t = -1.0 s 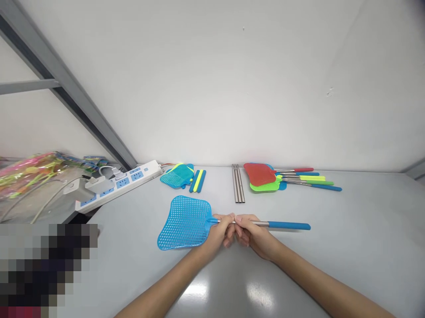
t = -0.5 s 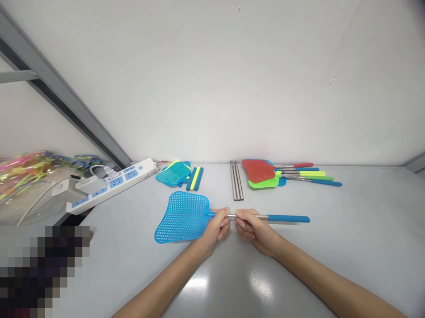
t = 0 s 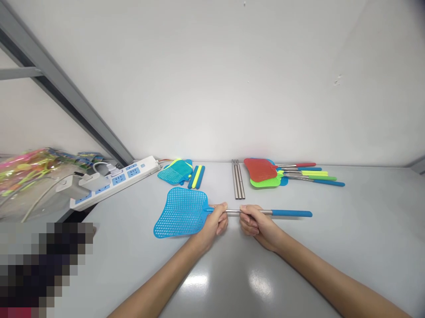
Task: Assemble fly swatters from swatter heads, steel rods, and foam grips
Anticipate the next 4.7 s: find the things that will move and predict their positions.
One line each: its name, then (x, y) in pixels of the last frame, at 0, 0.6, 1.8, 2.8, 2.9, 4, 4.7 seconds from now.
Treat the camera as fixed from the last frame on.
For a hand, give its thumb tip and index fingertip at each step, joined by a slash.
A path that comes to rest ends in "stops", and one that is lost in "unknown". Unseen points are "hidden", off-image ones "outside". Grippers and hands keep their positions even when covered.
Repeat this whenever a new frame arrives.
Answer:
blue fly swatter with steel rod and blue grip: (209, 210) (207, 207) (201, 224) (201, 223) (201, 224) (202, 225) (202, 218)
left hand: (226, 204)/(218, 223) (223, 201)/(215, 220) (236, 211)/(240, 234) (237, 211)/(230, 231) (236, 212)/(230, 231) (235, 211)/(231, 232) (231, 205)/(223, 224)
right hand: (241, 207)/(251, 223) (244, 204)/(255, 218) (241, 212)/(246, 232) (239, 215)/(251, 227) (239, 215)/(252, 227) (240, 216)/(254, 228) (242, 210)/(253, 221)

